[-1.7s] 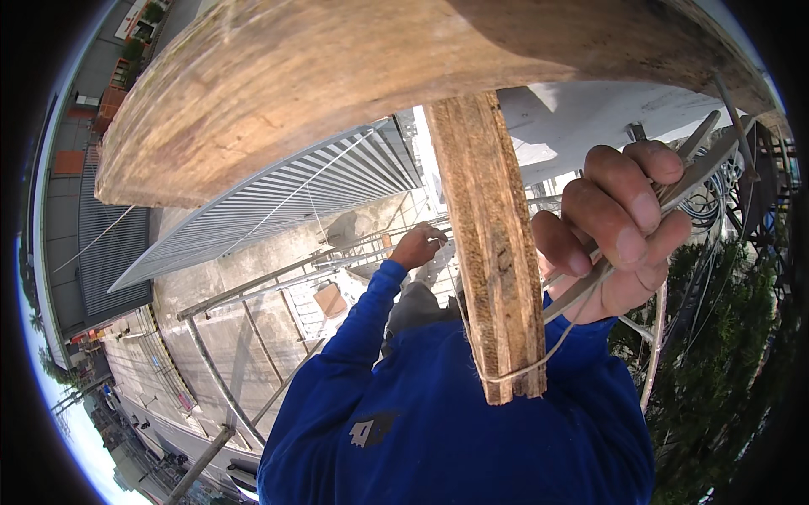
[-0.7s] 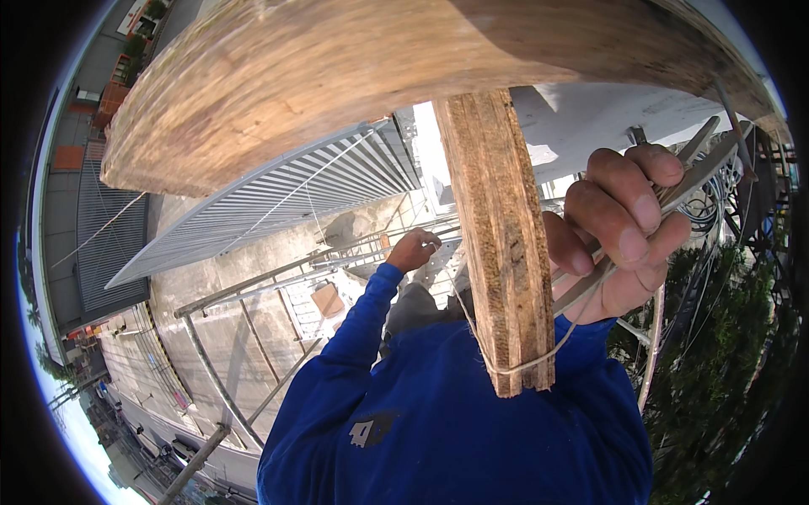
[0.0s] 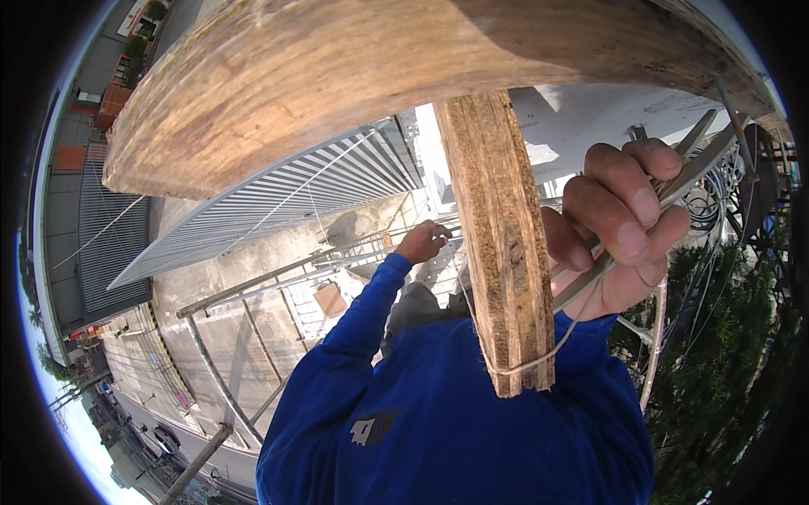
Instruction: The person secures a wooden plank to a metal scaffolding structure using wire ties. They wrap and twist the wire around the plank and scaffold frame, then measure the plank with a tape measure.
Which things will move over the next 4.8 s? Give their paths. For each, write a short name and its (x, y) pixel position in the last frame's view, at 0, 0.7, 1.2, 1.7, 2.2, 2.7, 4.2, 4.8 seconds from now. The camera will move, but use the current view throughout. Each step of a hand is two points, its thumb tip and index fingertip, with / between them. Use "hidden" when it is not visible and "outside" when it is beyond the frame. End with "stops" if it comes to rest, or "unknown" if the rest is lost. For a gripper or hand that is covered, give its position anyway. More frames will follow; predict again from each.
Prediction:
flat metal string winder: (673, 192) (675, 187) (680, 184) (681, 171) (692, 169) (691, 161) hidden hidden
thin white string: (525, 367) (560, 345) (595, 313) (608, 299) (620, 319) (624, 326) (654, 287) (654, 282)
left hand: (442, 242)/(448, 239) (434, 243)/(440, 234) (394, 297)/(395, 297) (393, 289)/(394, 286) (393, 293)/(394, 290) (393, 290)/(394, 288) (402, 292)/(402, 292) (400, 293)/(400, 295)
right hand: (679, 228)/(669, 159) (684, 226)/(672, 146) (683, 224)/(679, 156) (686, 214)/(680, 148) (685, 225)/(683, 152) (686, 214)/(678, 143) (725, 236)/(735, 225) (729, 236)/(744, 228)

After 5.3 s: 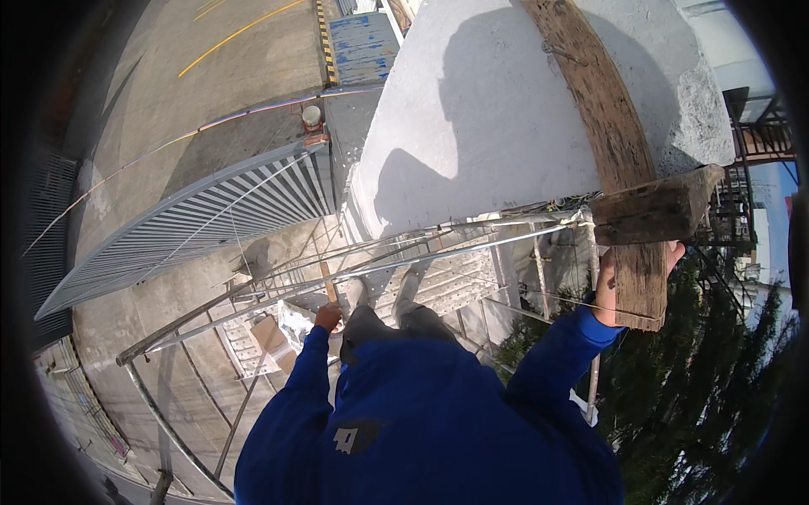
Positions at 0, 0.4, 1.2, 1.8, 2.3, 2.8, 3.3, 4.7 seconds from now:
flat metal string winder: hidden (679, 223) (678, 230) hidden hidden hidden (626, 160) (621, 135)
thin white string: (607, 309) (576, 290) (593, 274) hidden hidden hidden (568, 113) (560, 98)
left hand: (339, 310)/(343, 311) (325, 302)/(331, 301) (332, 309)/(331, 310) (352, 324)/(350, 326) (373, 346)/(371, 344) (395, 351)/(396, 347) (397, 349)/(396, 345) (398, 344)/(395, 339)
right hand: (675, 257)/(674, 232) (666, 250)/(668, 228) (670, 254)/(671, 231) (682, 219)/(674, 195) (665, 173)/(669, 149) (664, 161)/(656, 129) (662, 162)/(649, 121) (642, 141)/(639, 125)

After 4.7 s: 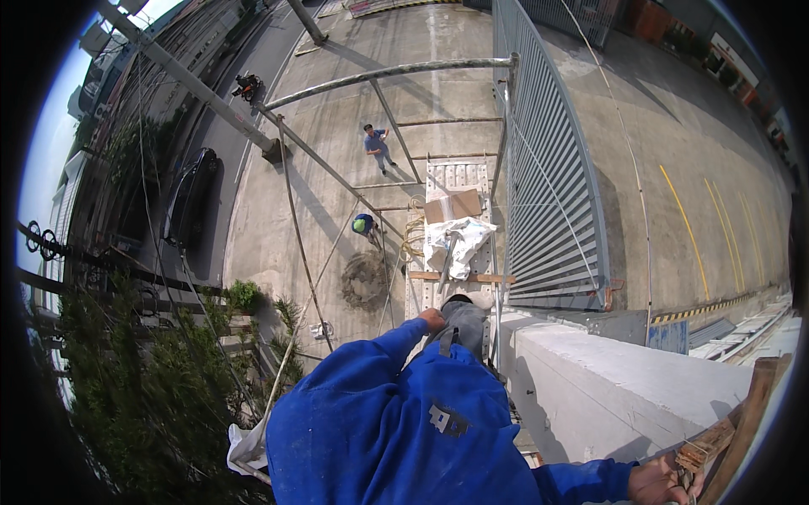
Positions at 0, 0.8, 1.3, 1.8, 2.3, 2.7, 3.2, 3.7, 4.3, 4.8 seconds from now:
flat metal string winder: (686, 486) (682, 496) (679, 503) (683, 483) (682, 491) (681, 490) (667, 479) (669, 470) (660, 494) (644, 477)
thin white string: (691, 454) (685, 452) (663, 467) (669, 433) (686, 451) (695, 442) (678, 448) (656, 438) (638, 441) (603, 501)
left hand: (444, 325)/(444, 324) (446, 318)/(446, 317) (460, 313)/(459, 312) (626, 384)/(647, 372) (656, 431)/(665, 434) (682, 430)/(687, 426) (673, 438)/(674, 439) (637, 426)/(638, 423) (590, 412)/(599, 409) (451, 282)/(450, 280)
right hand: (681, 504)/(695, 493) outside/(666, 504) (671, 504)/(688, 495) (668, 497)/(683, 489) (673, 502)/(688, 490) (676, 496)/(690, 485) (670, 484)/(686, 464) (666, 481)/(684, 467) (662, 497)/(680, 481) outside/(673, 495)

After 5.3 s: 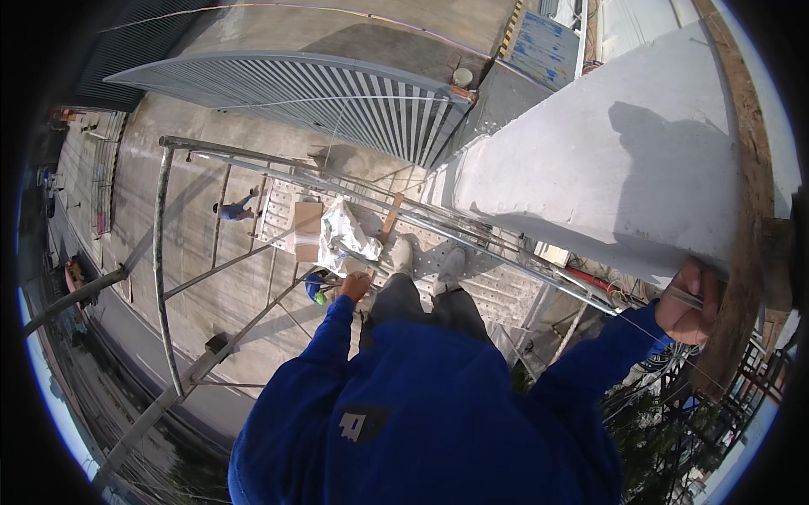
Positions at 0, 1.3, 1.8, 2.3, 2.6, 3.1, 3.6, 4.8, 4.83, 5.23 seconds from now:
flat metal string winder: (686, 299) (685, 304) (689, 311) (687, 305) (698, 286) (700, 275) (703, 270) (714, 255) (714, 254) (709, 249)
thin white string: (664, 343) (661, 352) (687, 355) (683, 337) (697, 304) (710, 281) (711, 280) (723, 268) stops
left hand: (368, 280)/(369, 280) (370, 268)/(370, 269) (408, 266)/(417, 257) (556, 358)/(629, 345) (391, 273)/(389, 268) (382, 273)/(379, 271) (368, 283)/(367, 283) (390, 302)/(391, 296) (390, 304)/(391, 298) (379, 292)/(384, 295)
right hand: (722, 331)/(732, 318) (723, 339)/(730, 330) (719, 334)/(732, 305) (722, 329)/(730, 297) (728, 309)/(738, 268) (723, 306)/(737, 263) (731, 301)/(743, 259) (738, 270)/(745, 231) stops

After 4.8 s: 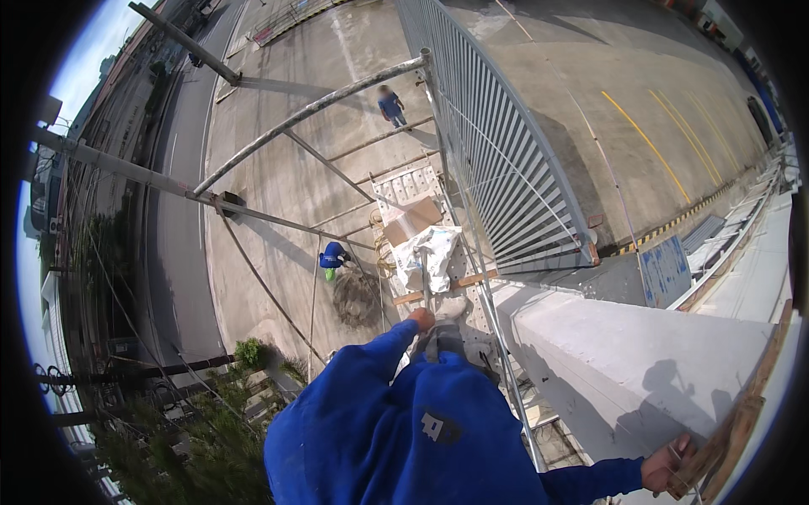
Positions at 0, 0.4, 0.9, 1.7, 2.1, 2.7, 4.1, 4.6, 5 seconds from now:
left hand: (419, 328)/(425, 324) (427, 312)/(427, 317) (431, 316)/(431, 321) (431, 313)/(431, 315) (435, 309)/(435, 312) (453, 302)/(452, 291) (418, 323)/(414, 321) (512, 274)/(493, 245) unknown

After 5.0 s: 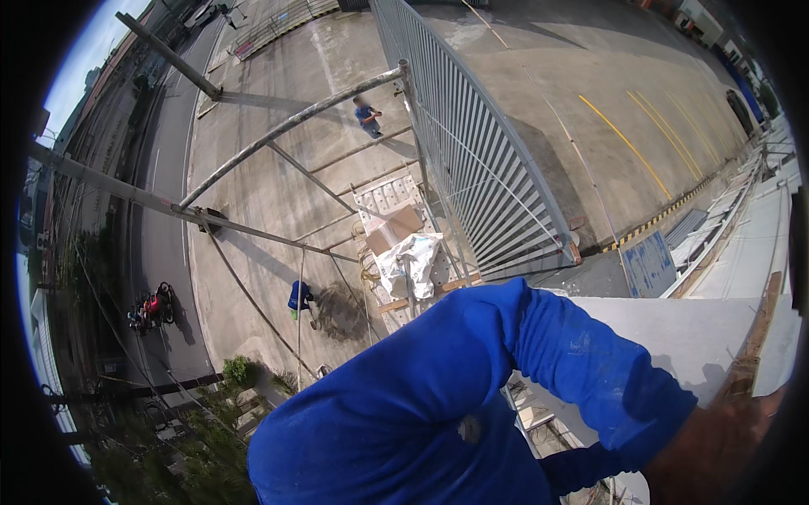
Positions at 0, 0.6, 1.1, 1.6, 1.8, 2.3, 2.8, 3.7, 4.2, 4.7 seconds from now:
flat metal string winder: (671, 436) (669, 437) (672, 436) (669, 437) (667, 440) (662, 479) outside (652, 394) (661, 483) outside
thin white string: (670, 459) (667, 461) (670, 460) (663, 464) (655, 471) (658, 435) (682, 452) (581, 368) (617, 377) (572, 432)
right hand: (685, 459)/(703, 433) (684, 459)/(702, 438) (685, 463)/(705, 439) (678, 465)/(699, 440) (678, 469)/(696, 447) (651, 482)/(669, 472) unknown

